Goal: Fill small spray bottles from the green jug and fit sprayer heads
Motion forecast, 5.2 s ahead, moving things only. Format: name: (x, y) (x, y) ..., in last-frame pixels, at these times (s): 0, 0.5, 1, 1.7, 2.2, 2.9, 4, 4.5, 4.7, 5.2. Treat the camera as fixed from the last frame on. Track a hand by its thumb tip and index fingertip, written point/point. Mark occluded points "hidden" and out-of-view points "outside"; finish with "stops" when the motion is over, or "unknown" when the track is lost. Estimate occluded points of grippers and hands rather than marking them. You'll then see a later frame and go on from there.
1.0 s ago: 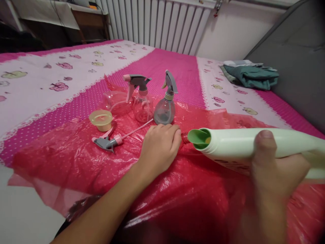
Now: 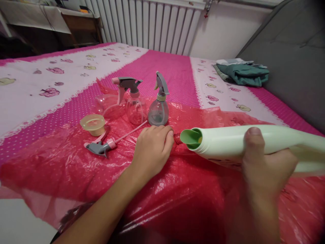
left hand: (170, 132)/(172, 139) (170, 132)/(172, 139) (162, 130)/(168, 132) (162, 129)/(163, 140) stops

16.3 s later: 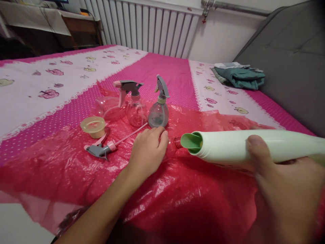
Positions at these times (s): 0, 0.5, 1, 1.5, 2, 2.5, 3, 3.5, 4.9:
right hand: (243, 138)/(255, 141) (242, 133)/(249, 141) (245, 132)/(249, 140) (246, 132)/(250, 141) (245, 131)/(249, 140) stops

